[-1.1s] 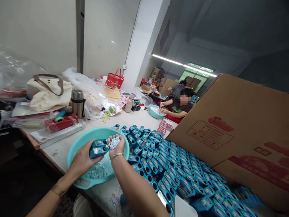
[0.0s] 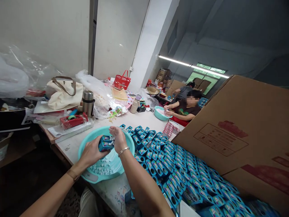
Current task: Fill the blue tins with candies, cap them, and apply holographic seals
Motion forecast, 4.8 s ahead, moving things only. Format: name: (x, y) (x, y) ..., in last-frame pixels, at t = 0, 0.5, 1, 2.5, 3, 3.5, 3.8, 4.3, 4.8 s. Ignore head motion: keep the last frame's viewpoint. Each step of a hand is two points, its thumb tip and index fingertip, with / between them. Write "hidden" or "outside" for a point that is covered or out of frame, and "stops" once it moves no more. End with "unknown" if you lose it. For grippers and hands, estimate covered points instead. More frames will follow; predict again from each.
blue candy tin: (107, 139) (108, 138) (104, 140) (88, 136) (87, 141) (106, 145) (107, 143) (105, 140) (106, 140)
blue candy tin: (106, 146) (106, 145) (101, 149) (90, 143) (86, 151) (104, 153) (106, 149) stops
handful of pale blue candies: hidden hidden hidden hidden (104, 154) (126, 142) (118, 140) (123, 136) (123, 140)
left hand: (110, 149)/(105, 136) (111, 150)/(107, 137) (105, 152)/(101, 137) (96, 143)/(84, 134) (94, 152)/(85, 138) (108, 154)/(103, 141) (111, 151)/(106, 139) stops

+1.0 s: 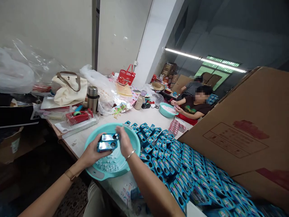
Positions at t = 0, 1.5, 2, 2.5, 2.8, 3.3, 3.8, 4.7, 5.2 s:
blue candy tin: (109, 137) (94, 133) (93, 138) (111, 143) (112, 140) (111, 137) (111, 137) (212, 214) outside
blue candy tin: (107, 146) (95, 140) (92, 148) (109, 150) (112, 146) (108, 144) (110, 146) outside outside
handful of pale blue candies: hidden hidden (110, 151) (132, 139) (124, 137) (128, 133) (129, 137) outside outside
left hand: (110, 149)/(107, 134) (102, 140)/(90, 130) (100, 149)/(90, 135) (114, 151)/(108, 138) (116, 148)/(111, 136) (115, 149)/(109, 136) (116, 148)/(111, 136) outside/(210, 200) outside

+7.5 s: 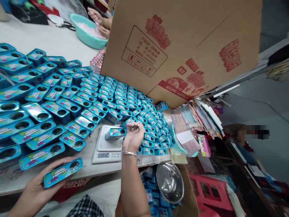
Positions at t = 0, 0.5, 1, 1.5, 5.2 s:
blue candy tin: (63, 173) (63, 174) (63, 173) (63, 173) (114, 136)
left hand: (69, 178)/(71, 161) (71, 176)/(71, 160) (70, 176)/(70, 160) (70, 177)/(70, 160) (73, 173)/(73, 155)
right hand: (140, 124)/(138, 126) (141, 122)/(137, 124) (123, 131)/(120, 128) (140, 124)/(135, 126) (141, 133)/(142, 131)

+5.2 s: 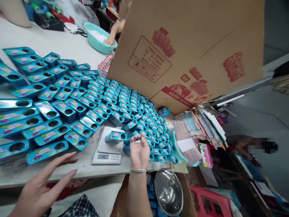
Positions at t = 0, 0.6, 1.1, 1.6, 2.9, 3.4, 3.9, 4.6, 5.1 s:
handful of pale blue candies: hidden hidden hidden hidden hidden outside (136, 129) (134, 130) hidden
left hand: (75, 170)/(76, 153) (118, 139)/(116, 124) unknown
right hand: (143, 137)/(143, 135) (137, 131)/(133, 128) (133, 132)/(131, 129) outside unknown

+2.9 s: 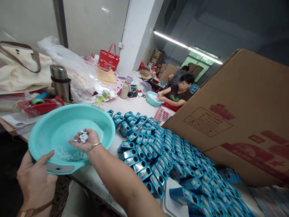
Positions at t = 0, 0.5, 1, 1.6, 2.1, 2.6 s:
blue candy tin: (184, 197) (184, 197) (184, 197) (191, 193) (200, 198) (200, 198)
handful of pale blue candies: hidden (115, 132) (221, 195) (215, 195) hidden hidden

